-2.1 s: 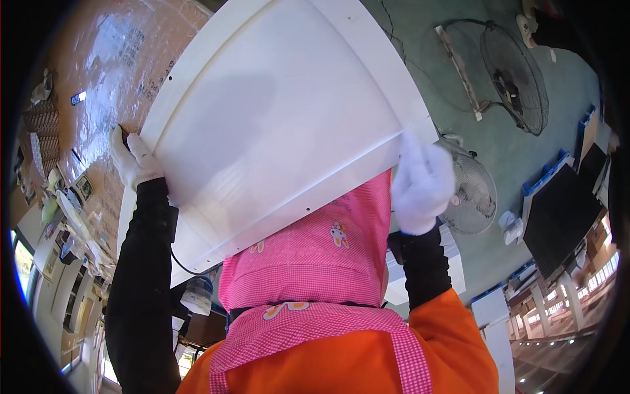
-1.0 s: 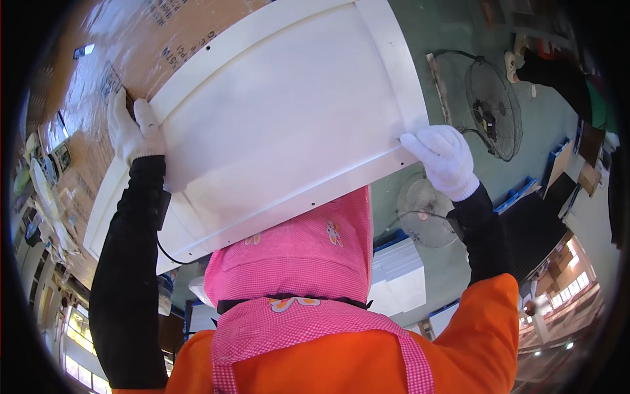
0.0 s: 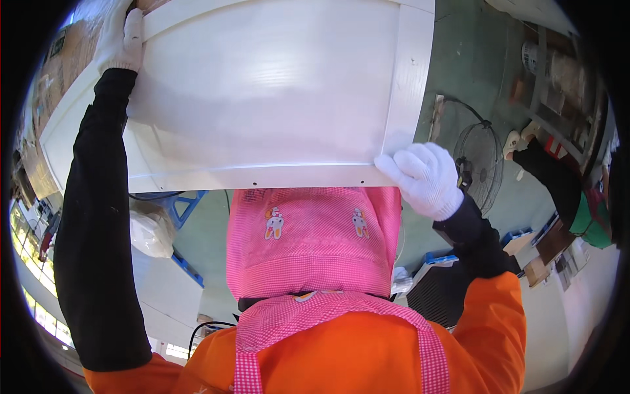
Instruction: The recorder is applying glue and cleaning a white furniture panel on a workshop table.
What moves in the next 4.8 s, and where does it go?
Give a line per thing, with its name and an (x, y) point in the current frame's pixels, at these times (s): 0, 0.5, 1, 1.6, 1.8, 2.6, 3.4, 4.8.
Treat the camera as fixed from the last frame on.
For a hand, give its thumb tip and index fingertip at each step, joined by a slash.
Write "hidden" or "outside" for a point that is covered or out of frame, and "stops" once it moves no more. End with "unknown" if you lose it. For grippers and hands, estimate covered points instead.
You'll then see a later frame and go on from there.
small folded sandpaper piece: (377, 161) (405, 91) (401, 122) (395, 146) (411, 116) (409, 115) (412, 36) (419, 38)
right hand: (397, 166)/(380, 155) (417, 137)/(399, 117) (420, 140)/(400, 125) (420, 163)/(399, 141) (430, 152)/(409, 128) (422, 146)/(406, 127) (429, 56)/(415, 36) (447, 55)/(424, 32)

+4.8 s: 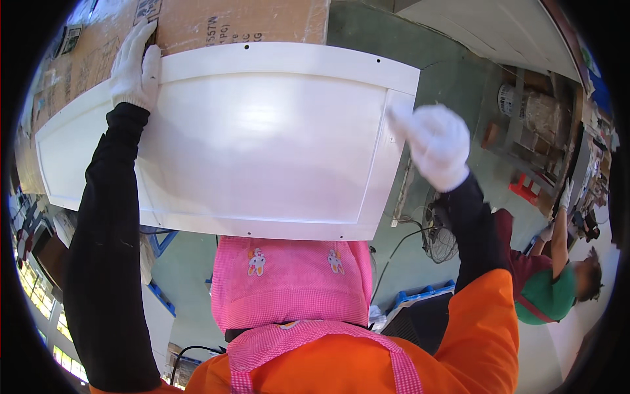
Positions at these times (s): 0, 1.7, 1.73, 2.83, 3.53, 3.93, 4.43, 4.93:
clear plastic bottle with white cap: hidden hidden hidden (299, 305) (408, 255) (409, 252) (405, 244) (424, 278)
small folded sandpaper piece: (391, 113) (323, 268) (315, 274) (420, 228) (442, 216) (442, 218) (439, 212) (437, 150)
left hand: (152, 46)/(151, 23) (158, 44)/(140, 22) (124, 46)/(107, 40) (318, 257)/(318, 211) (409, 213)/(393, 201) (411, 212)/(393, 199) (405, 208)/(390, 197) (402, 246)/(388, 202)
right hand: (414, 127)/(395, 111) (326, 233)/(331, 210) (318, 239)/(320, 216) (427, 234)/(414, 231) (448, 220)/(437, 218) (447, 222)/(437, 222) (445, 219)/(434, 217) (442, 166)/(442, 146)

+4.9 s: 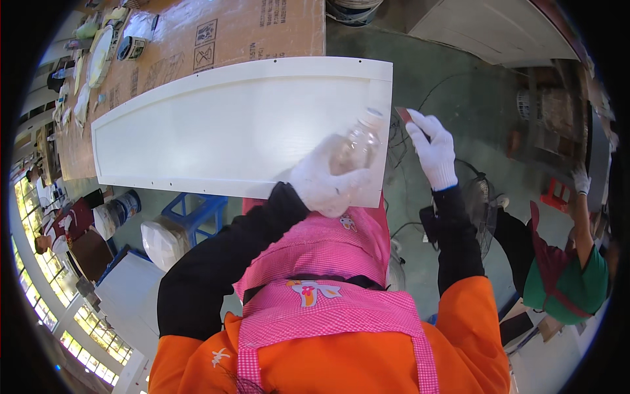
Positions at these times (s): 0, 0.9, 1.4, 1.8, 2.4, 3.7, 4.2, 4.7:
clear plastic bottle with white cap: (352, 158) (214, 99) stops
small folded sandpaper piece: (404, 115) (384, 111) (383, 109) (383, 119) (383, 113) (383, 119) (390, 115) (392, 112)
left hand: (365, 173)/(356, 146) (252, 95)/(228, 82) (252, 93)/(228, 82) (256, 97)/(233, 83) (257, 97)/(237, 78) stops
right hand: (411, 127)/(408, 113) (401, 125)/(383, 110) (404, 123)/(384, 110) (406, 125)/(386, 112) (405, 124)/(382, 110) (404, 127)/(382, 114) (411, 128)/(389, 113) (410, 129)/(388, 113)

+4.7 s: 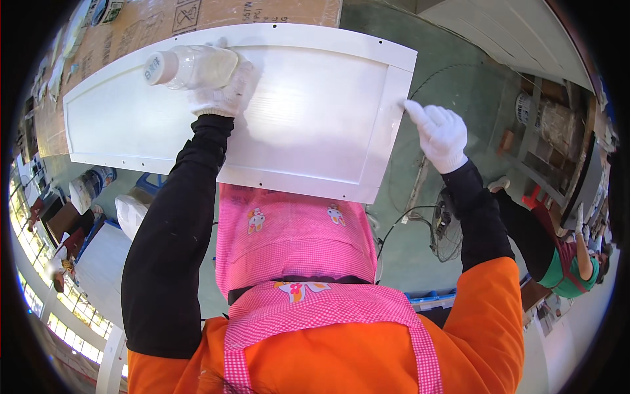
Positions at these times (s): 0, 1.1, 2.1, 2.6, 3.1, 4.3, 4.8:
clear plastic bottle with white cap: (195, 67) (196, 66) (197, 67) (192, 64) (225, 214) (235, 187) (240, 182)
small folded sandpaper piece: (405, 104) (398, 109) (392, 116) (395, 99) (396, 116) stops
left hand: (247, 65)/(224, 42) (249, 66)/(225, 42) (250, 67)/(225, 44) (241, 67)/(219, 49) (250, 225)/(240, 201) (264, 205)/(257, 192) (265, 199)/(261, 180)

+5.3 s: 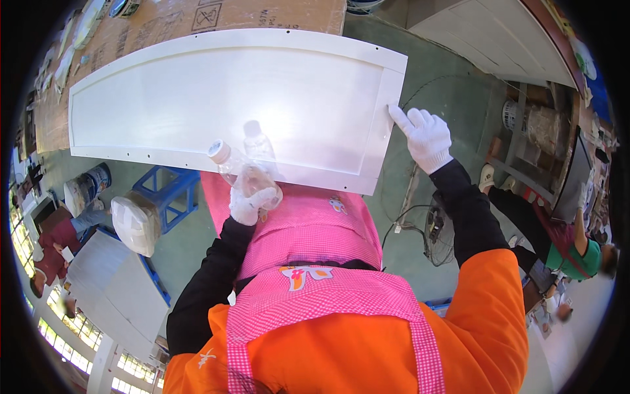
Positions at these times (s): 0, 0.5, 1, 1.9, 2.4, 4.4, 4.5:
small folded sandpaper piece: (390, 108) (389, 105) (389, 110) (385, 104) (376, 109) (376, 115) (377, 116)
right hand: (410, 128)/(392, 106) (410, 127)/(392, 105) (409, 129)/(392, 107) (404, 125)/(387, 103) (396, 126)/(380, 108) (404, 124)/(383, 104) (403, 126)/(381, 107)

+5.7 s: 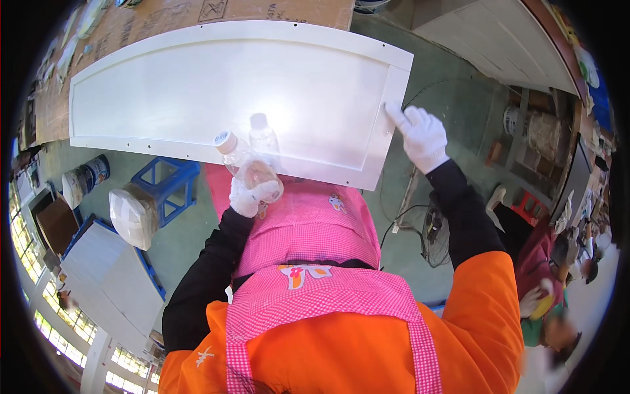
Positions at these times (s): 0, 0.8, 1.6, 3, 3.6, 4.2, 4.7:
clear plastic bottle with white cap: (249, 168) (248, 167) (245, 167) (187, 147) (115, 102) (121, 94) (125, 100)
small folded sandpaper piece: (387, 106) (385, 117) (388, 108) (366, 126) (276, 42) (259, 40) (295, 41)
left hand: (273, 186)/(266, 169) (272, 188)/(268, 170) (270, 186)/(264, 167) (213, 172)/(213, 150) (136, 98)/(132, 84) (146, 88)/(141, 72) (141, 102)/(141, 83)
right hand: (407, 126)/(389, 105) (407, 137)/(388, 115) (409, 127)/(391, 107) (369, 139)/(367, 135) (327, 56)/(341, 41) (262, 57)/(265, 40) (287, 52)/(300, 38)

